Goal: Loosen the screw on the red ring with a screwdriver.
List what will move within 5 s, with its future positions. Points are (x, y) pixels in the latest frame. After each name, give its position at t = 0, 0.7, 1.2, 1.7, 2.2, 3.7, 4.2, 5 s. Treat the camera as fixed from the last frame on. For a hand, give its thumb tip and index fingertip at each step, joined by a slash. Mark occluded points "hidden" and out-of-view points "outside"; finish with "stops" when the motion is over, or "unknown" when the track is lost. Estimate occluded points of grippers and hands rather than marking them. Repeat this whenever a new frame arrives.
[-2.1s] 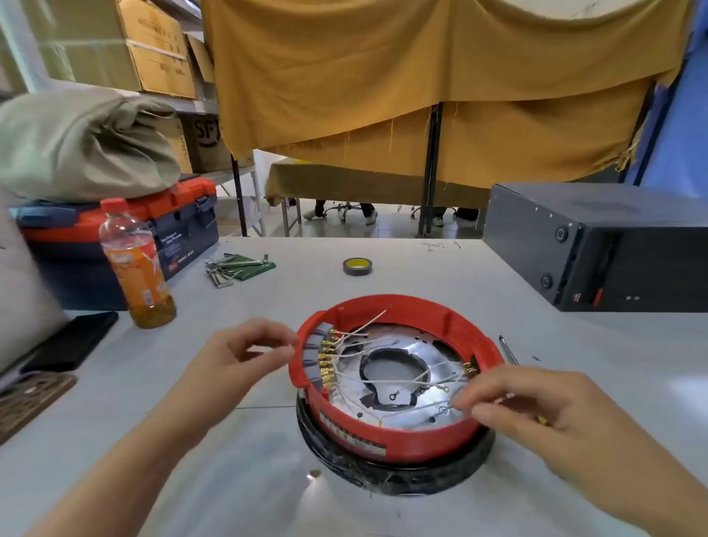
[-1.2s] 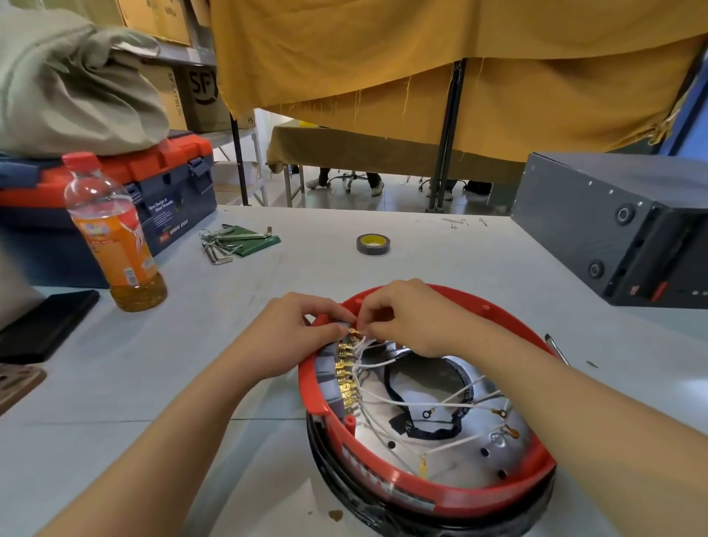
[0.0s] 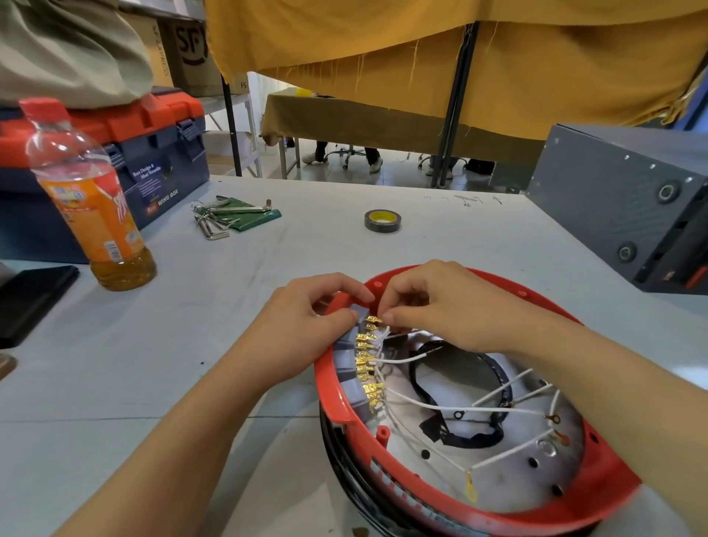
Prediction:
red ring housing with metal plate and black base: (470, 404) (469, 402) (457, 395) (449, 392) (479, 411) (471, 398) (477, 400) (476, 403)
green and yellow screwdriver: (597, 345) (597, 345) (597, 345) (631, 431) (667, 357) (490, 195) (488, 204) (437, 177)
left hand: (358, 306)/(379, 299) (359, 307)/(378, 291) (358, 308)/(371, 287) (355, 319)/(375, 294) (439, 281)/(450, 218) (357, 294)/(374, 281) stops
right hand: (376, 313)/(373, 321) (365, 315)/(371, 325) (524, 297)/(519, 302) (602, 374)/(630, 395) (606, 293)/(605, 291) (423, 209)/(451, 233) (428, 213)/(451, 236) (393, 193)/(411, 212)

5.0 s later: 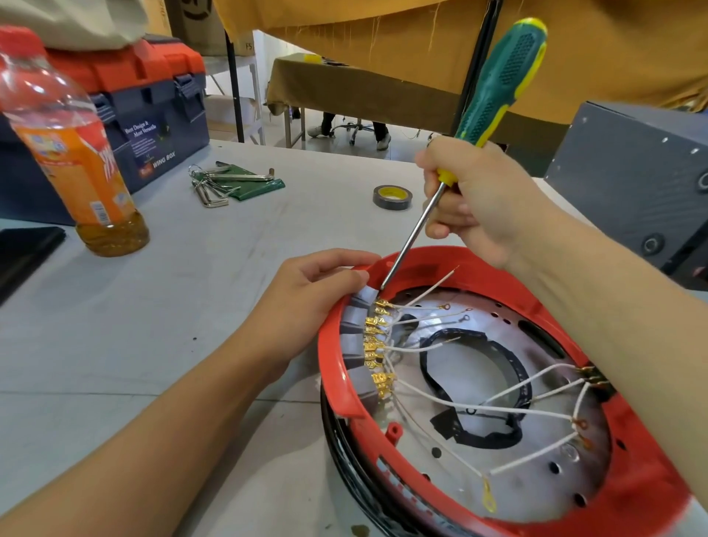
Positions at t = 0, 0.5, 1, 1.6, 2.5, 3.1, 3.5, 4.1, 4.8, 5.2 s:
red ring housing with metal plate and black base: (487, 396) (487, 399) (486, 399) (487, 399) (472, 392) stops
green and yellow screwdriver: (465, 146) (468, 188) (467, 190) (568, 169) (540, 156) (533, 148) (493, 131) (463, 167) (458, 186) (477, 171)
left hand: (364, 275)/(384, 262) (364, 274)/(386, 261) (364, 274)/(386, 260) (358, 288)/(371, 266) (385, 269)/(404, 253) stops
right hand: (413, 162)/(433, 185) (428, 183)/(446, 200) (430, 192)/(449, 202) (466, 206)/(491, 217) (478, 175)/(464, 203) (472, 167)/(462, 200) (428, 149)/(445, 186) (424, 173)/(441, 192) (422, 195)/(438, 207) (438, 175)/(451, 193)

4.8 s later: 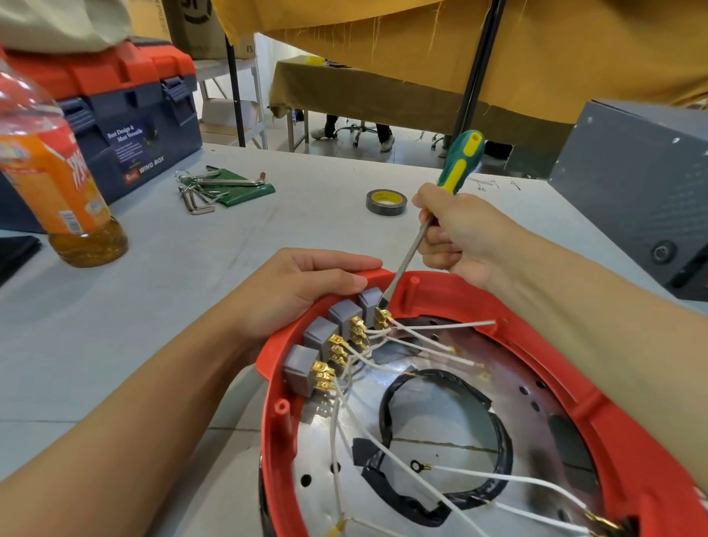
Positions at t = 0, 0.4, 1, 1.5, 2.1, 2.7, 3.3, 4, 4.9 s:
red ring housing with metal plate and black base: (462, 424) (462, 422) (461, 421) (461, 422) (456, 423) (467, 432) (415, 423) (425, 426) (427, 427)
green and yellow screwdriver: (442, 194) (461, 179) (467, 172) (445, 186) (461, 184) (495, 169) (483, 182) (483, 173) (454, 185)
left hand: (364, 285)/(387, 266) (363, 287)/(386, 267) (363, 285)/(386, 266) (364, 283)/(386, 265) (369, 280)/(381, 274) (337, 299)/(357, 274) (336, 291)/(363, 271) (348, 293)/(371, 271) (349, 290)/(372, 272)
right hand: (411, 202)/(427, 215) (426, 180)/(439, 200) (428, 171)/(442, 199) (409, 197)/(426, 214) (427, 187)/(442, 208) (452, 160)/(461, 195) (434, 178)/(437, 215) (431, 170)/(438, 213) (417, 190)/(430, 208)

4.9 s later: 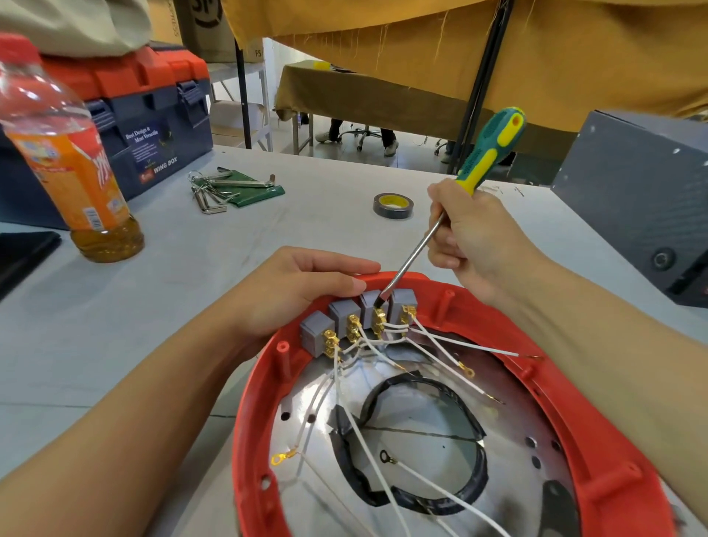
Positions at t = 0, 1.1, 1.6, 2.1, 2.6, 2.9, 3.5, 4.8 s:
red ring housing with metal plate and black base: (434, 421) (434, 421) (434, 420) (432, 421) (442, 443) (444, 485) stops
green and yellow screwdriver: (462, 190) (478, 183) (465, 198) (457, 202) (549, 183) (620, 234) (615, 260) (619, 259)
short white wire with brass terminals: (438, 345) (438, 345) (438, 345) (438, 345) (438, 345) (438, 345) (436, 441) (215, 409)
left hand: (361, 288)/(383, 272) (361, 288)/(382, 270) (362, 287)/(382, 271) (363, 288)/(383, 270) (380, 276)/(373, 282) (428, 345)/(431, 349) (406, 398)/(404, 380) (217, 352)/(220, 352)
right hand: (427, 195)/(439, 211) (440, 182)/(453, 204) (432, 200)/(444, 216) (423, 200)/(434, 222) (498, 168)/(508, 208) (551, 220)/(553, 263) (551, 243)/(549, 287) (543, 243)/(538, 280)

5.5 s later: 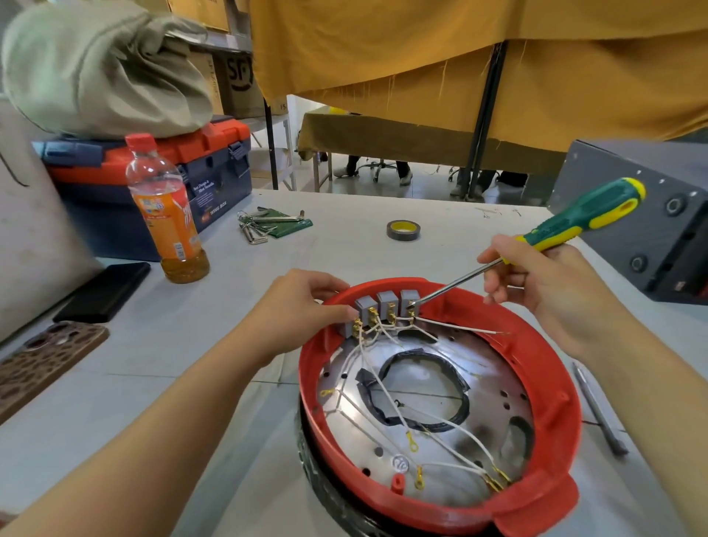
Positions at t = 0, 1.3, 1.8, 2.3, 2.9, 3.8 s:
red ring housing with metal plate and black base: (436, 407) (438, 386) (438, 387) (438, 387) (438, 389) (435, 392)
green and yellow screwdriver: (533, 240) (482, 205) (483, 204) (470, 210) (467, 233) (503, 216)
left hand: (357, 306)/(358, 292) (382, 299)/(398, 286) stops
right hand: (494, 235)/(478, 261) (431, 210)/(438, 233) (434, 212)/(451, 234) (438, 221)/(447, 236) (439, 244)/(450, 245) (457, 224)/(463, 246)

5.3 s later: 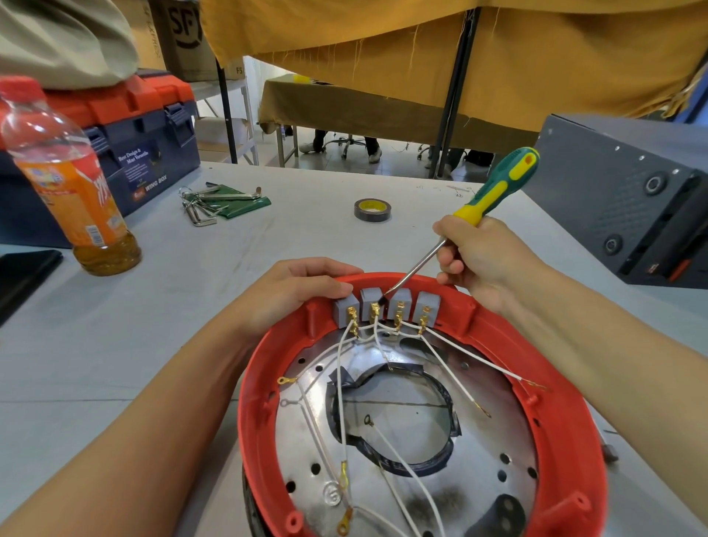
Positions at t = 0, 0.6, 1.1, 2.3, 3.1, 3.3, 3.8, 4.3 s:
green and yellow screwdriver: (468, 217) (475, 212) (486, 196) (477, 207) (458, 178) (443, 178) (446, 210) (453, 201)
right hand: (434, 224)/(439, 232) (437, 214)/(443, 228) (435, 202)/(447, 228) (437, 212)/(443, 228) (407, 194)/(423, 226) (409, 196)/(420, 212) (417, 226)/(425, 227) (420, 213)/(429, 220)

